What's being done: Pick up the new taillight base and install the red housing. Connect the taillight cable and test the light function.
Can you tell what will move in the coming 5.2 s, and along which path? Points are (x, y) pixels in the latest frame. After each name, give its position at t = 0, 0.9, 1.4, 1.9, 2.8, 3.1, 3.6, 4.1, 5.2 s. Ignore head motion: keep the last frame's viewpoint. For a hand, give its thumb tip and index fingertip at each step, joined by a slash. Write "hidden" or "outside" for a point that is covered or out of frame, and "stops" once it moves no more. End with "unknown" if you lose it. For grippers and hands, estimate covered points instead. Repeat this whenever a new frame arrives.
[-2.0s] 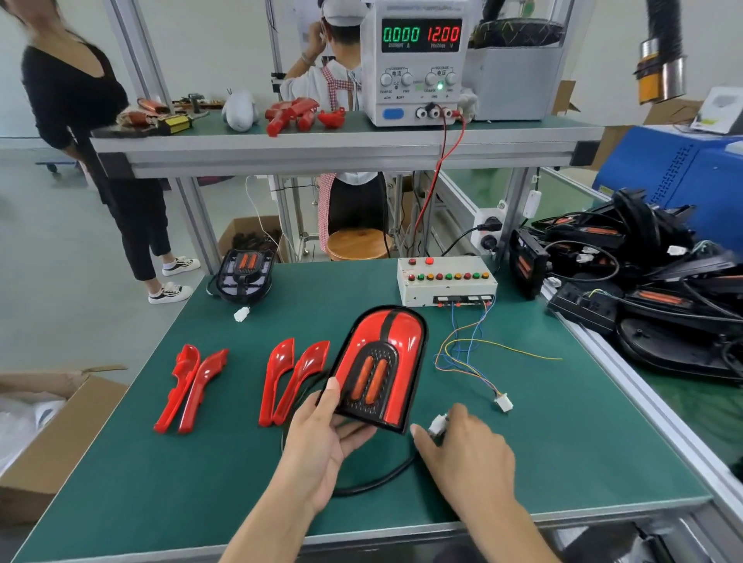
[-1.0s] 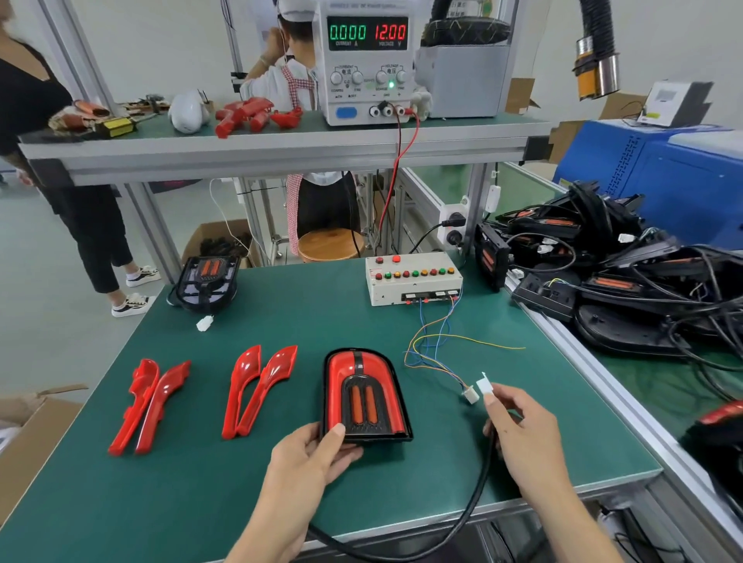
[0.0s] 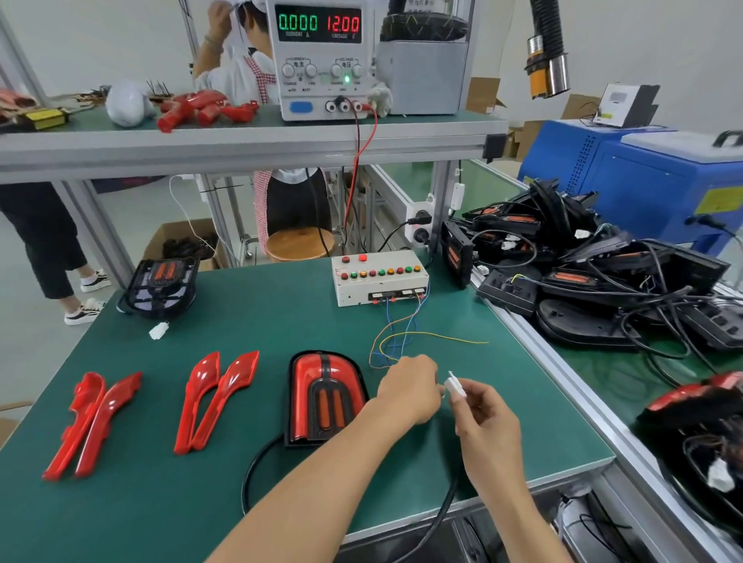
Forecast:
red and black taillight with cable: (326, 398) (326, 398) (326, 398) (326, 398) (326, 398) (326, 398) (326, 398) (301, 386) (317, 338)
white test connector with colored wires: (441, 388) (429, 380) (431, 384) (429, 383) (427, 392) (425, 392) (426, 385) (428, 393) (428, 393)
left hand: (439, 383)/(431, 386) (417, 369)/(425, 380) (415, 376)/(421, 391) (422, 374)/(420, 375) (423, 390)/(413, 389) (418, 388)/(409, 387) (346, 323)/(341, 336) (311, 320)/(307, 343) (327, 296)/(344, 281)
right hand: (451, 390)/(452, 385) (441, 409)/(436, 391) (439, 409)/(434, 390) (441, 409)/(436, 397) (431, 415)/(430, 406) (428, 413)/(427, 407) (414, 406)/(410, 397) (344, 398)/(349, 421) (357, 389)/(352, 390)

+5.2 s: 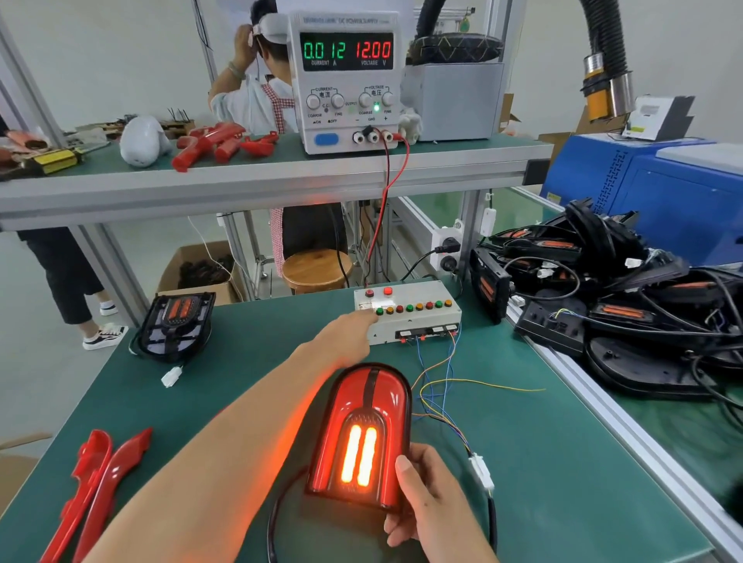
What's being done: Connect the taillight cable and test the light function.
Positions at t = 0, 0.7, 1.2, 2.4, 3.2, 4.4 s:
red and black taillight with cable: (361, 439) (363, 440) (370, 438) (368, 440) (385, 428) (378, 430)
left hand: (352, 338)/(370, 319) (358, 332)/(372, 316) (365, 332)/(389, 306) (366, 330)/(388, 306) (407, 321)/(434, 299) (415, 318)/(432, 292)

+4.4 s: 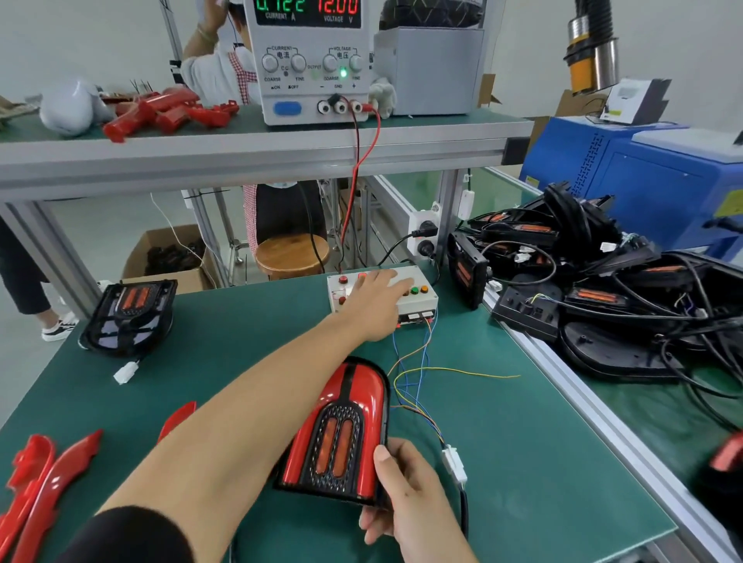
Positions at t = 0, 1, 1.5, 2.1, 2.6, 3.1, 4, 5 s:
red and black taillight with cable: (339, 434) (346, 517) (346, 517) (346, 517) (346, 517) (328, 520) outside outside
white test connector with colored wires: (450, 457) (445, 452) (442, 459) (448, 459) (444, 445) stops
left hand: (390, 305)/(408, 277) (422, 443)/(456, 429) (434, 457)/(446, 452) (436, 455)/(451, 456) (423, 440)/(446, 427) (329, 430)/(275, 454) (292, 537)/(293, 509) (260, 495)/(273, 549)
right hand: (370, 451)/(362, 459) (438, 467)/(462, 485) (443, 463)/(458, 481) (450, 471)/(471, 493) (450, 492)/(466, 505) (443, 445)/(453, 450) (248, 535)/(260, 496) (350, 556)/(383, 491)

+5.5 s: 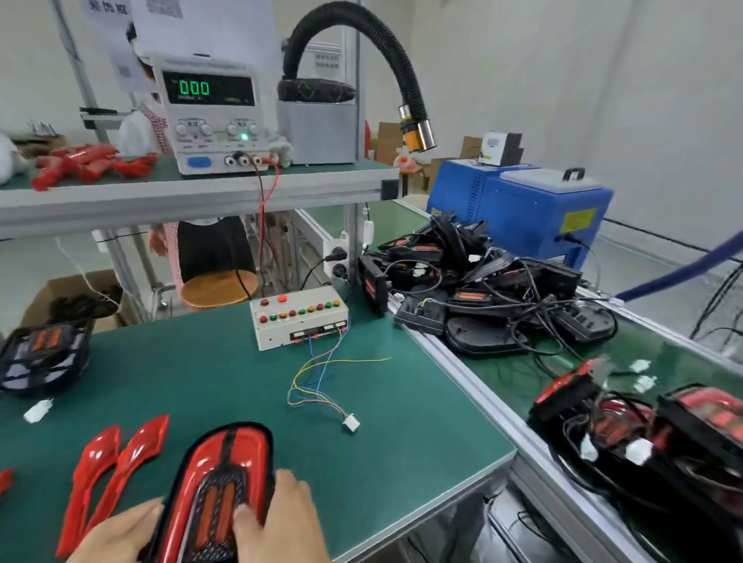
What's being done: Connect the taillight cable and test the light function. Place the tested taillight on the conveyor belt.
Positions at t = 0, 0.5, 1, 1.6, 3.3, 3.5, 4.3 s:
red and black taillight with cable: (216, 499) (354, 408) (484, 378) (487, 387) hidden hidden hidden
black taillight base with cable: (42, 358) (42, 358) hidden hidden hidden hidden (148, 349)
right hand: (241, 499)/(269, 473) (385, 412)/(391, 395) (507, 386)/(515, 384) (497, 396)/(508, 408) unknown

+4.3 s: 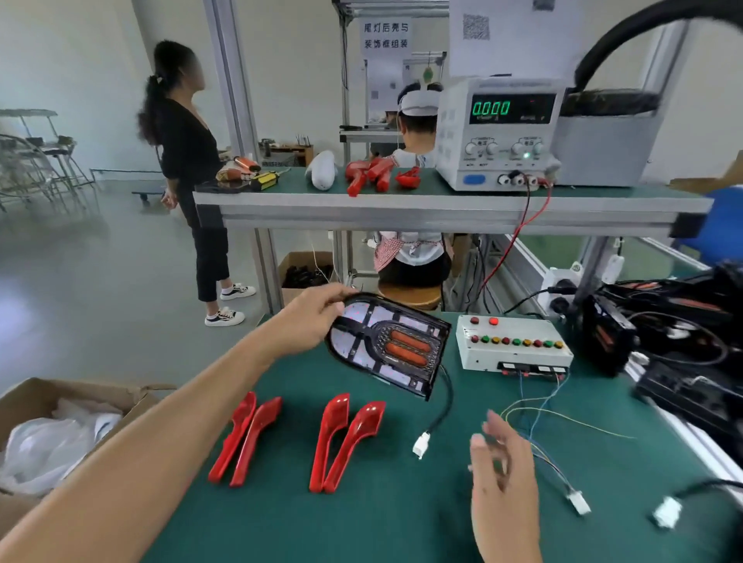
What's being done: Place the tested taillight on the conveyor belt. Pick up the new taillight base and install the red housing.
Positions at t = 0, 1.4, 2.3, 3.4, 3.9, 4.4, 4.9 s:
black taillight base with cable: (389, 345) (445, 532) (453, 534) (455, 549) (453, 552) (457, 554) (451, 537)
curved red housing piece: (355, 440) (359, 442) (442, 427) (465, 487) (464, 489) (467, 491) (460, 475)
left hand: (339, 304)/(358, 297) (374, 429)/(367, 414) (423, 416)/(423, 406) (427, 420)/(417, 459) (443, 461)/(429, 463) (445, 465)/(430, 465) (440, 456)/(425, 443)
right hand: (472, 438)/(481, 413) (473, 491)/(493, 538) (473, 469)/(476, 487) (486, 530)/(487, 508) (496, 540)/(491, 509) (497, 545)/(491, 515) (498, 520)/(489, 494)

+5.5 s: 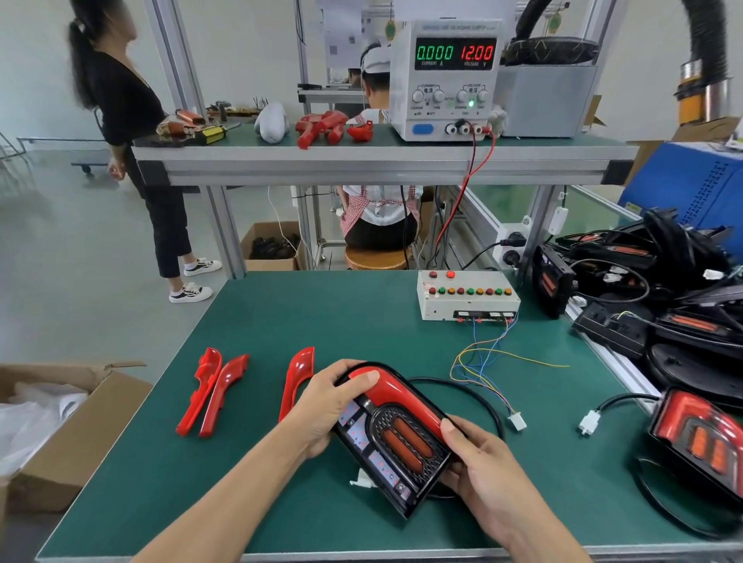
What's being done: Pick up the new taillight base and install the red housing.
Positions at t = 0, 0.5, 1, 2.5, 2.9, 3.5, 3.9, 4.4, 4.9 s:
curved red housing piece: (403, 396) (403, 397) (410, 403) (406, 399) (419, 410) (421, 410) (422, 411) (414, 403) (411, 400)
left hand: (380, 376)/(378, 373) (384, 364)/(381, 379) (404, 375)/(380, 384) (384, 378)/(373, 372) (403, 378)/(389, 364) (402, 379)/(388, 363) (405, 378)/(391, 364) (387, 378)/(383, 369) (382, 376)/(382, 374)
right hand: (437, 426)/(421, 423) (436, 427)/(422, 421) (436, 428)/(423, 423) (422, 430)/(418, 423) (384, 351)/(382, 369) (385, 357)/(379, 366) (393, 350)/(380, 369) (420, 437)/(407, 408) (422, 450)/(417, 403)

